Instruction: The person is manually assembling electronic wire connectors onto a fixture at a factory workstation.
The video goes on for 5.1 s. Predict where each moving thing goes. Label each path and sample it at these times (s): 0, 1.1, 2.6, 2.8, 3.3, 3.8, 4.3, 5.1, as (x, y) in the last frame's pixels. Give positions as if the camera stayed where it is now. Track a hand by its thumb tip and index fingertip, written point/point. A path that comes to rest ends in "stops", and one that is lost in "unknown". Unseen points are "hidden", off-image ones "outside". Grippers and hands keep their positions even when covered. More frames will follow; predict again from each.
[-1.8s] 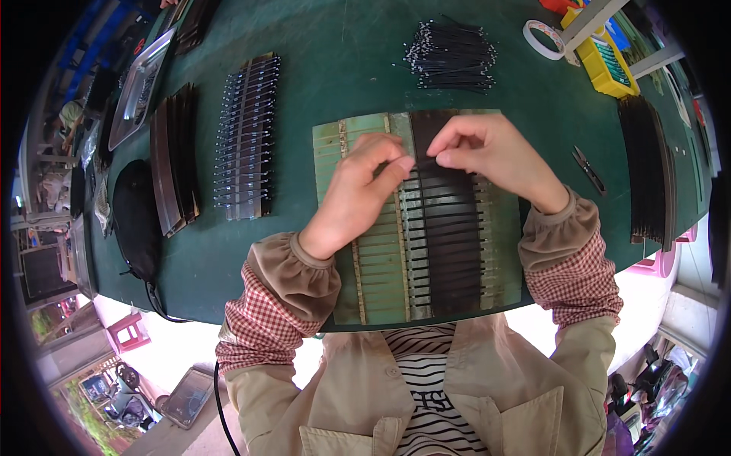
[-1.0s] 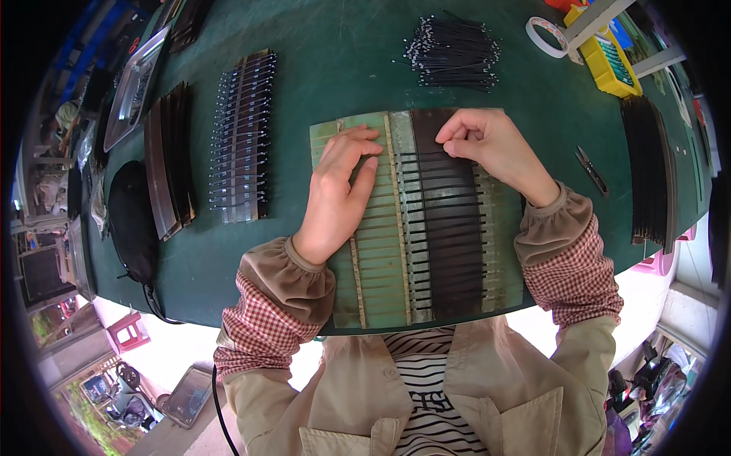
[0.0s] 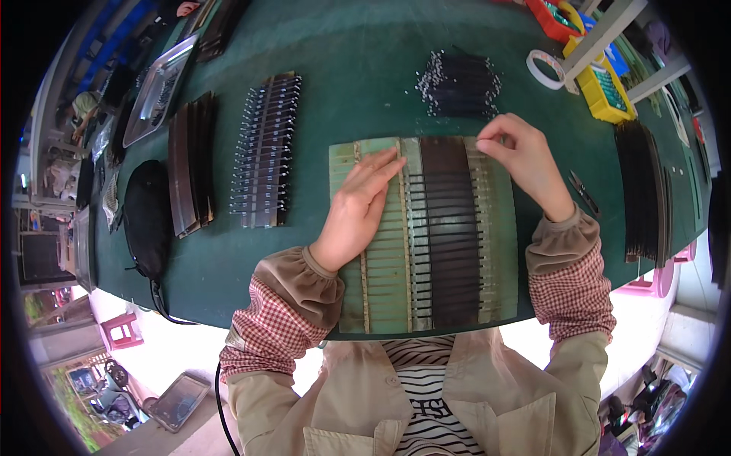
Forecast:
small bunch of black wires: hidden (479, 91) (459, 150) (460, 152) (457, 146) (450, 154) (462, 140) (476, 130)
left hand: (388, 189)/(403, 168) (395, 187)/(404, 171) (386, 180)/(391, 164) (390, 179)/(407, 161) (413, 174)/(420, 158) (425, 168)/(424, 168) (387, 169)/(393, 156) (394, 171)/(407, 152)
right hand: (481, 148)/(484, 140) (478, 93)/(476, 94) (449, 162)/(444, 152) (448, 162)/(446, 150) (456, 157)/(453, 156) (439, 168)/(438, 166) (447, 152)/(448, 149) (460, 140)/(461, 132)

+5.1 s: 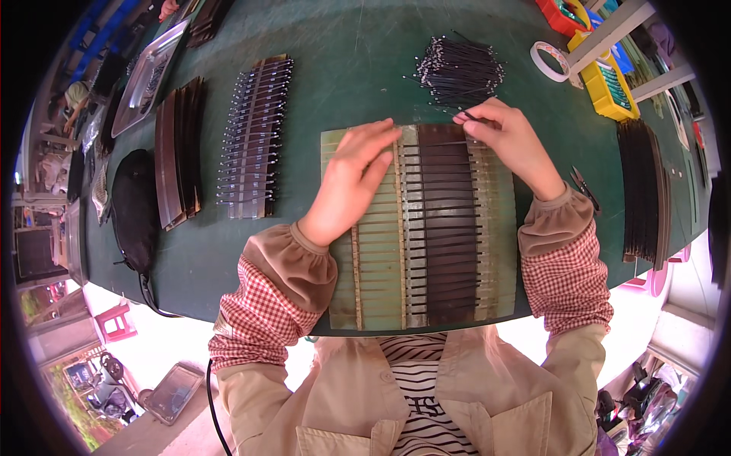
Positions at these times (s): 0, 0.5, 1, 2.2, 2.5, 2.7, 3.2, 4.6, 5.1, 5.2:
green tape roll: hidden hidden hidden hidden hidden hidden hidden (313, 334) (329, 349) (335, 358)
small bunch of black wires: (475, 119) (459, 118) (462, 119) (469, 125) (477, 119) (466, 119) (462, 121) hidden hidden hidden
left hand: (388, 159)/(402, 139) (383, 134)/(383, 132) (379, 140)/(385, 134) (380, 158)/(410, 137) (381, 161)/(409, 137) (389, 159)/(412, 133) unknown
right hand: (458, 128)/(459, 120) (448, 129)/(443, 126) (447, 131)/(443, 126) (456, 140)/(462, 131) (455, 137)/(462, 129) (453, 134)/(459, 128) (455, 126)/(460, 123) (460, 114)/(463, 111) (473, 116)/(474, 108) (481, 131)/(481, 123)

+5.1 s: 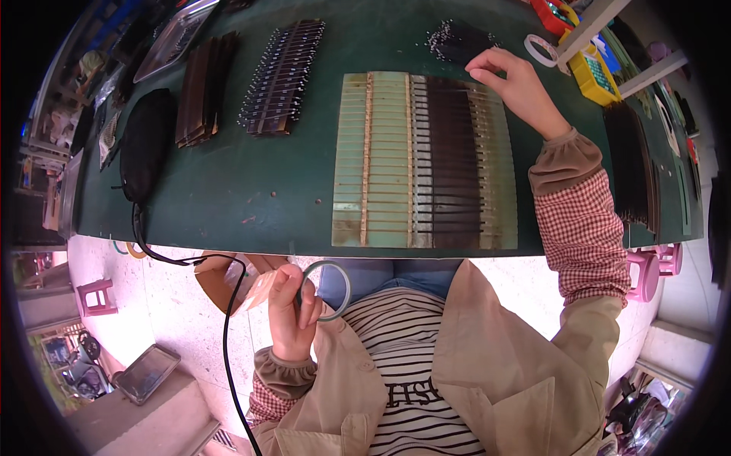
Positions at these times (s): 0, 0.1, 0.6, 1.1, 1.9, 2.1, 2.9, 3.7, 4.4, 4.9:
green tape roll: (324, 292) (331, 296) (417, 285) (422, 300) (424, 298) stops
left hand: (292, 271)/(296, 270) (299, 276)/(302, 276) (429, 271)/(425, 268) (428, 290)/(430, 291) (433, 339)/(443, 326) (433, 339)/(442, 327) (435, 341)/(445, 330) stops
right hand: (475, 72)/(476, 68) (482, 79)/(481, 75) (450, 249)/(443, 248) (500, 82)/(501, 84) (431, 81)/(432, 79) (434, 80)/(435, 76) (461, 107)/(435, 87) (460, 127)/(438, 106) (459, 145)/(433, 128) (461, 156)/(439, 134)

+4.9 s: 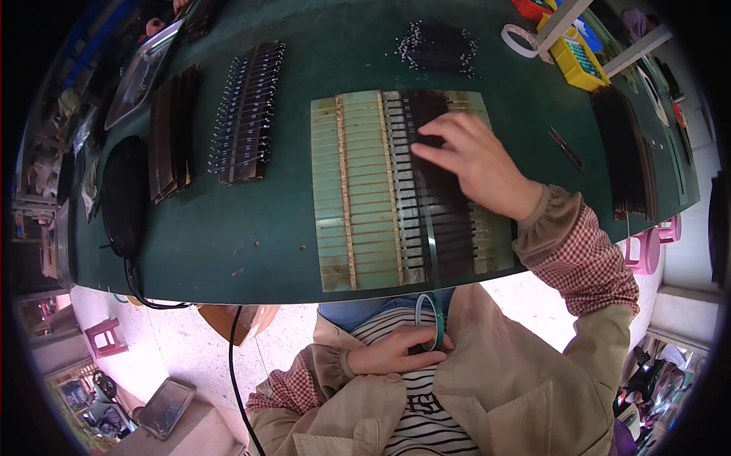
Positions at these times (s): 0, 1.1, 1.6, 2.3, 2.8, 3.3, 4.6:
right hand: (445, 172)/(419, 152) (452, 210)/(418, 185) (454, 224)/(423, 196) (455, 248)/(418, 225) (462, 251)/(431, 226) (459, 275)/(427, 253) (563, 153)/(565, 133)

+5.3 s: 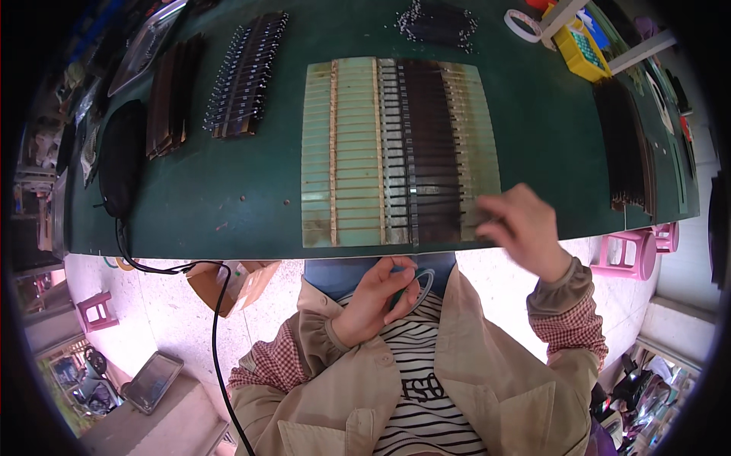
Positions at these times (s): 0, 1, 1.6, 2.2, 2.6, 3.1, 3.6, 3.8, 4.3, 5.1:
green tape roll: (412, 291) (423, 288) (424, 308) (429, 292) (433, 293) stops
black thread snips: (485, 217) (556, 177) (571, 164) stops
left hand: (410, 270)/(415, 268) (427, 283)/(424, 281) (430, 294)/(436, 293) (434, 329)/(443, 317) (437, 331)/(446, 318) stops
right hand: (492, 214)/(492, 193) (546, 187)/(551, 172) (535, 53)/(537, 52) (432, 64)/(433, 60) (437, 64)/(435, 62) (436, 68)/(438, 66) (462, 90)/(435, 72) (462, 99)/(432, 79) (470, 102)/(442, 81) (459, 129)/(431, 107)

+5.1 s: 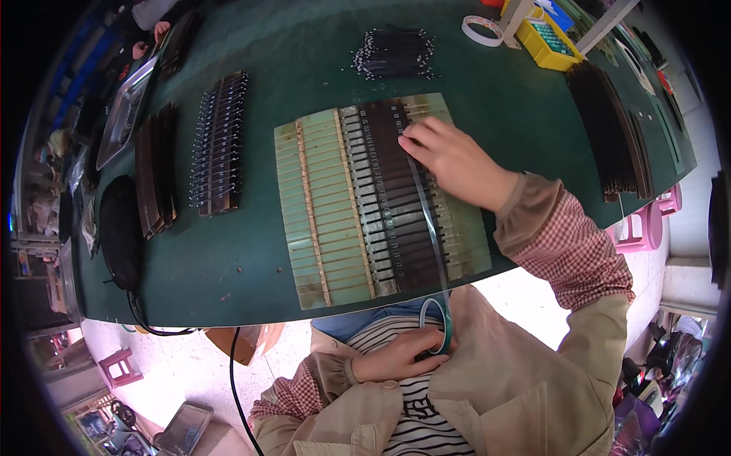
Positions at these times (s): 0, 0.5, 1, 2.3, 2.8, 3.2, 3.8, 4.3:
right hand: (433, 162)/(400, 146) (451, 164)/(415, 145) (449, 179)/(409, 159) (453, 214)/(415, 198) (455, 232)/(426, 205) (462, 235)/(434, 205) (462, 255)/(433, 228) (460, 275)/(432, 257)

